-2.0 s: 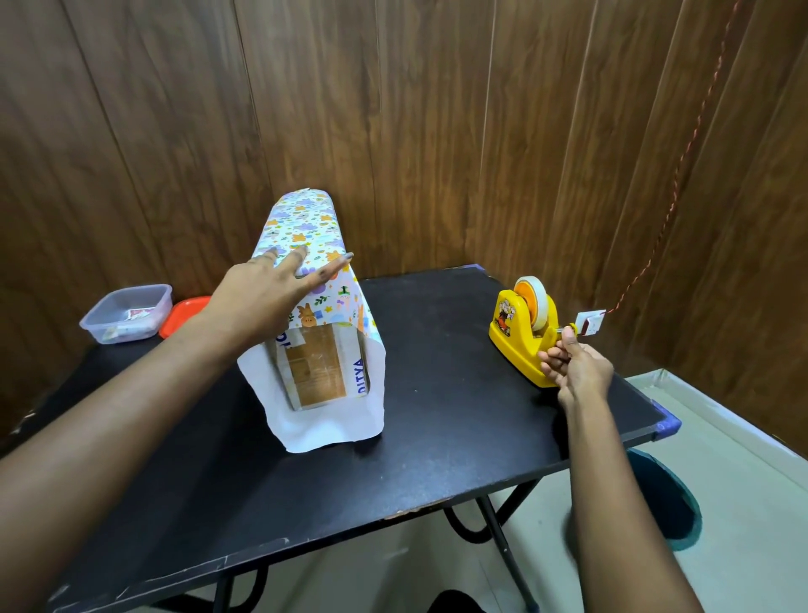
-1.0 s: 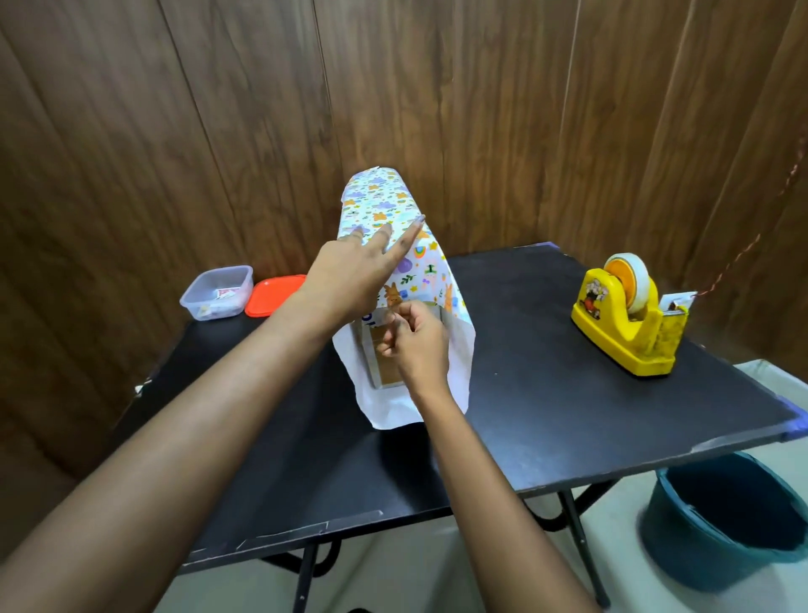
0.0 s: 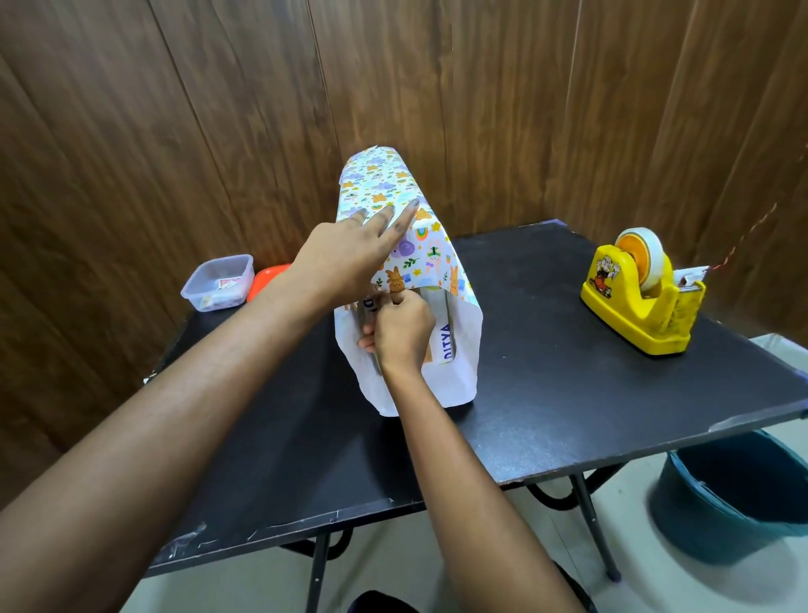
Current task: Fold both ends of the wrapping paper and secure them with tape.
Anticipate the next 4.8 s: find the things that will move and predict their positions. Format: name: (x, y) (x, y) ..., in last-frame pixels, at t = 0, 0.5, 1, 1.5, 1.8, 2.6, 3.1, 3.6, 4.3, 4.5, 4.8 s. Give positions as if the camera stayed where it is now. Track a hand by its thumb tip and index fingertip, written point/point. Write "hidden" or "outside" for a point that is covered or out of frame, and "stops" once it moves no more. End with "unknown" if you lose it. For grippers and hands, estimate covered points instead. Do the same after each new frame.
yellow tape dispenser: (639, 294) (639, 294) (639, 294) (641, 295) (603, 292) (553, 284) stops
left hand: (377, 274)/(415, 193) (367, 269)/(413, 195) (436, 221)/(461, 184) (611, 250)/(622, 238) (581, 230)/(585, 218) (494, 216)/(503, 200) (412, 215)/(413, 192) (431, 263)/(414, 196) (428, 267)/(415, 207) (433, 265)/(421, 204) (432, 262)/(422, 200)
right hand: (380, 287)/(372, 304) (381, 311)/(400, 339) (533, 226)/(535, 242) (635, 306)/(677, 280) (599, 305)/(626, 283) (550, 272)/(567, 276) (570, 280)/(572, 300) (570, 288)/(566, 303) (457, 265)/(449, 276) (413, 310)/(404, 327) (429, 290)/(414, 299)

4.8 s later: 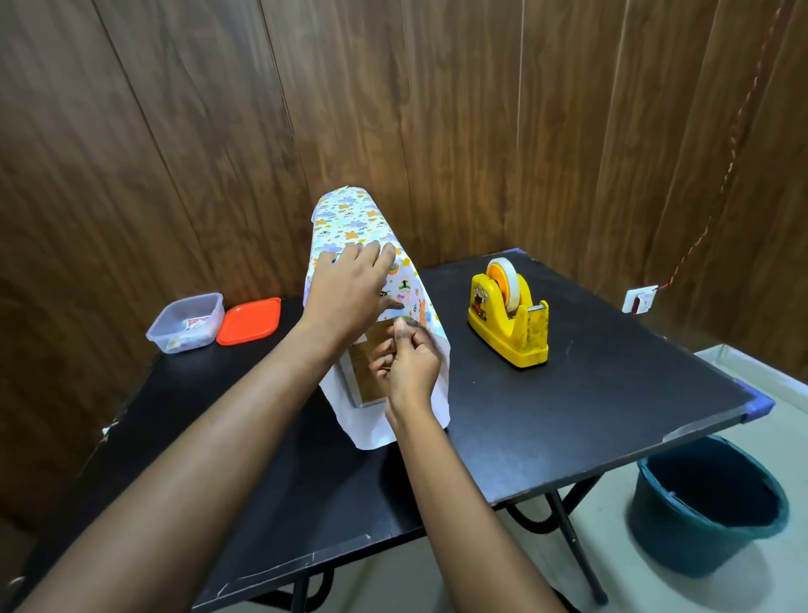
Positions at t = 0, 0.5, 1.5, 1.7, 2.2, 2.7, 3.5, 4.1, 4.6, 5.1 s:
box in patterned wrapping paper: (370, 301) (370, 301) (370, 301) (370, 301) (375, 328) (382, 340) (340, 313) (363, 300) (363, 302) (367, 306)
left hand: (400, 295)/(387, 238) (396, 298)/(380, 249) (365, 272)/(358, 233) (317, 257)/(323, 268) (316, 366)/(338, 356) (299, 346)/(311, 365) (307, 362)/(320, 360) (330, 273)/(325, 252) (339, 292)/(341, 254) (341, 321)/(335, 253)
right hand: (398, 322)/(384, 332) (399, 309)/(382, 330) (400, 301)/(387, 308) (425, 257)/(414, 279) (332, 281)/(338, 304) (450, 302)/(455, 320) (354, 272)/(356, 269) (387, 261)/(382, 277) (374, 287)/(368, 260) (404, 311)/(367, 244)

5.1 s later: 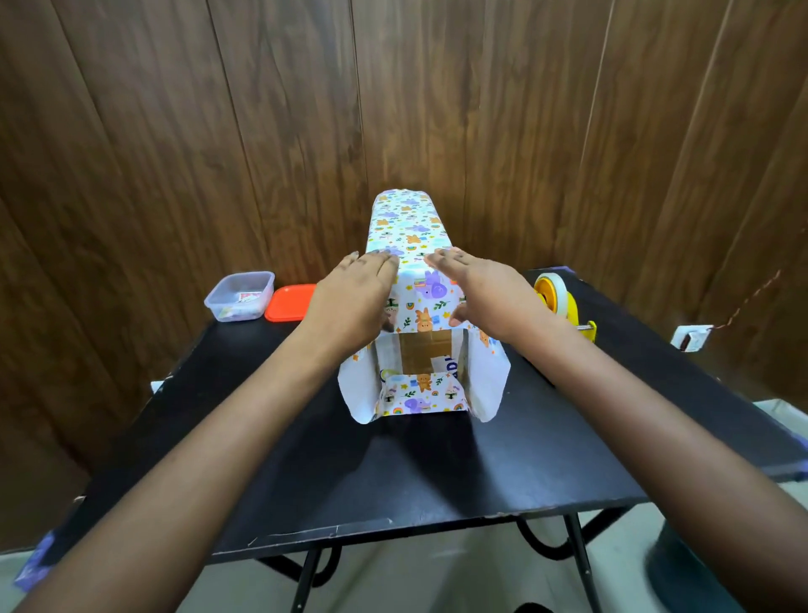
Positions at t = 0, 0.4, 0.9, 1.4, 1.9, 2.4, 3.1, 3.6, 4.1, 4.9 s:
left hand: (390, 312)/(394, 246) (400, 304)/(434, 236) (391, 309)/(443, 255) (385, 316)/(440, 255) (381, 323)/(439, 259) (389, 322)/(442, 255) (387, 323)/(439, 256) (388, 320)/(443, 255) (388, 319)/(449, 254) (365, 327)/(405, 262)
right hand: (452, 310)/(425, 242) (449, 313)/(432, 245) (552, 293)/(543, 291) (561, 315)/(577, 314) (573, 325)/(576, 342) (580, 325)/(574, 342) (587, 329)/(576, 338) (578, 334)/(573, 337) (575, 343)/(574, 339) (391, 346)/(393, 349)

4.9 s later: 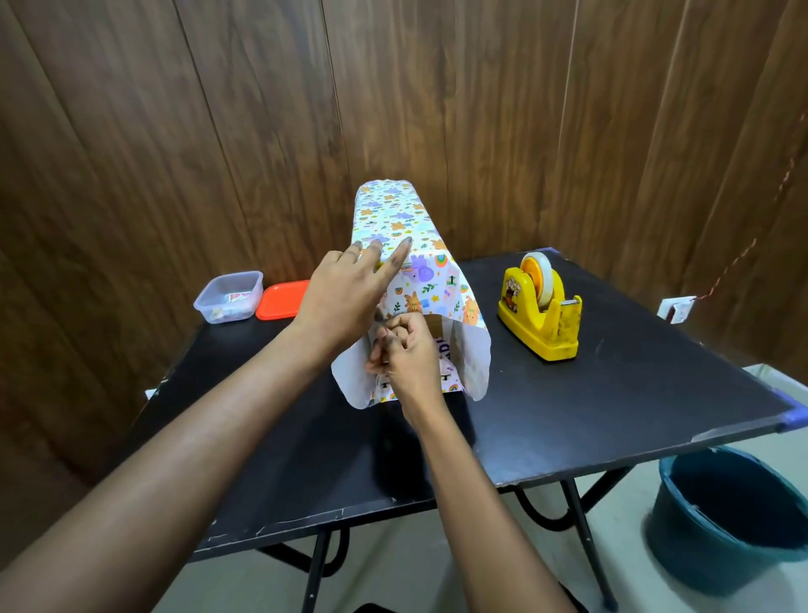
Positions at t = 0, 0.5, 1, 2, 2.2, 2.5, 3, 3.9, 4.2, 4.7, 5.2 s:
left hand: (357, 315)/(392, 248) (374, 294)/(405, 231) (368, 321)/(397, 246) (374, 298)/(404, 234) (390, 284)/(402, 232) (466, 237)/(476, 217) (553, 255)/(559, 247) (449, 229)/(459, 213) (436, 287)/(437, 229) (450, 295)/(431, 252) (446, 291)/(429, 251)
right hand: (383, 331)/(385, 334) (390, 331)/(388, 332) (381, 328)/(380, 322) (384, 340)/(395, 363) (391, 297)/(398, 319) (556, 273)/(553, 288) (555, 284)/(555, 282) (571, 313)/(567, 324) (539, 286)/(532, 293) (433, 322)/(421, 334) (438, 306)/(426, 331)

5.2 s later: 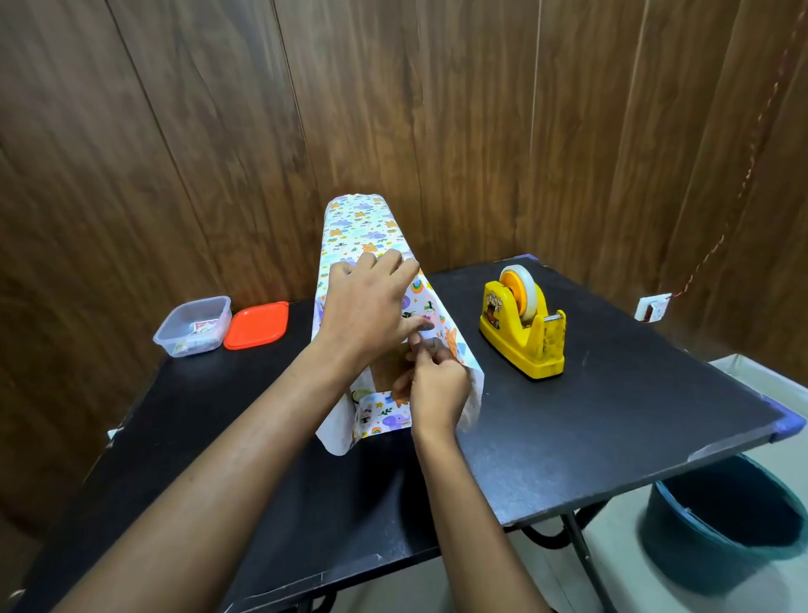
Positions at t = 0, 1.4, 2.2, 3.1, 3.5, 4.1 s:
box in patterned wrapping paper: (381, 310) (372, 311) (384, 358) (379, 352) stops
left hand: (424, 317)/(403, 275) (311, 293)/(347, 303) (277, 380)/(298, 409) (331, 395)/(339, 394) (322, 395)/(338, 399) (323, 388)/(332, 393)
right hand: (416, 334)/(404, 363) (417, 263)/(396, 283) (504, 311)/(511, 337) (463, 346)/(460, 361) (463, 341)/(452, 357) (459, 332)/(446, 353)

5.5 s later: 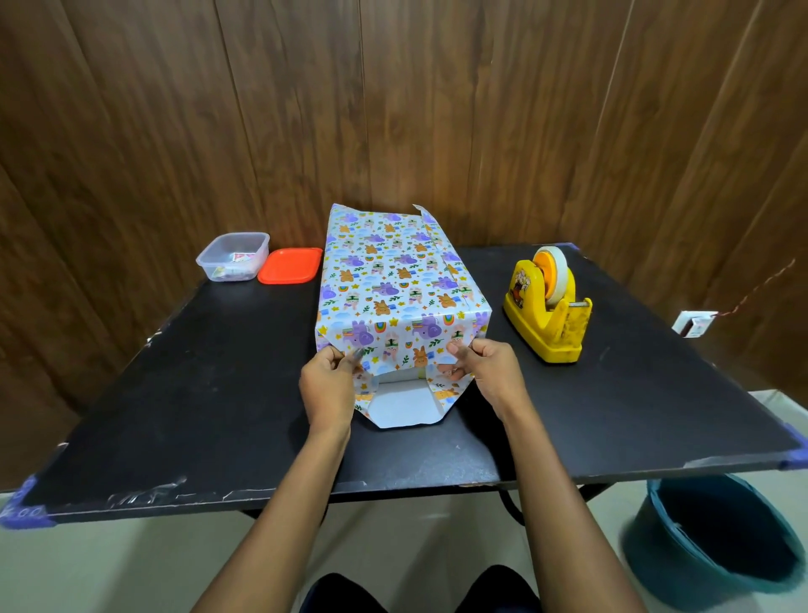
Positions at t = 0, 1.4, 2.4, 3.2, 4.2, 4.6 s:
left hand: (358, 348)/(354, 371) (384, 356)/(436, 308) (387, 364)/(433, 305) (386, 366)/(431, 306) (391, 369)/(421, 298) (388, 363)/(420, 298)
right hand: (447, 346)/(446, 354) (452, 341)/(464, 349) (558, 271)/(576, 281) (577, 299)/(575, 323) (409, 366)/(411, 377) (416, 360)/(407, 373)

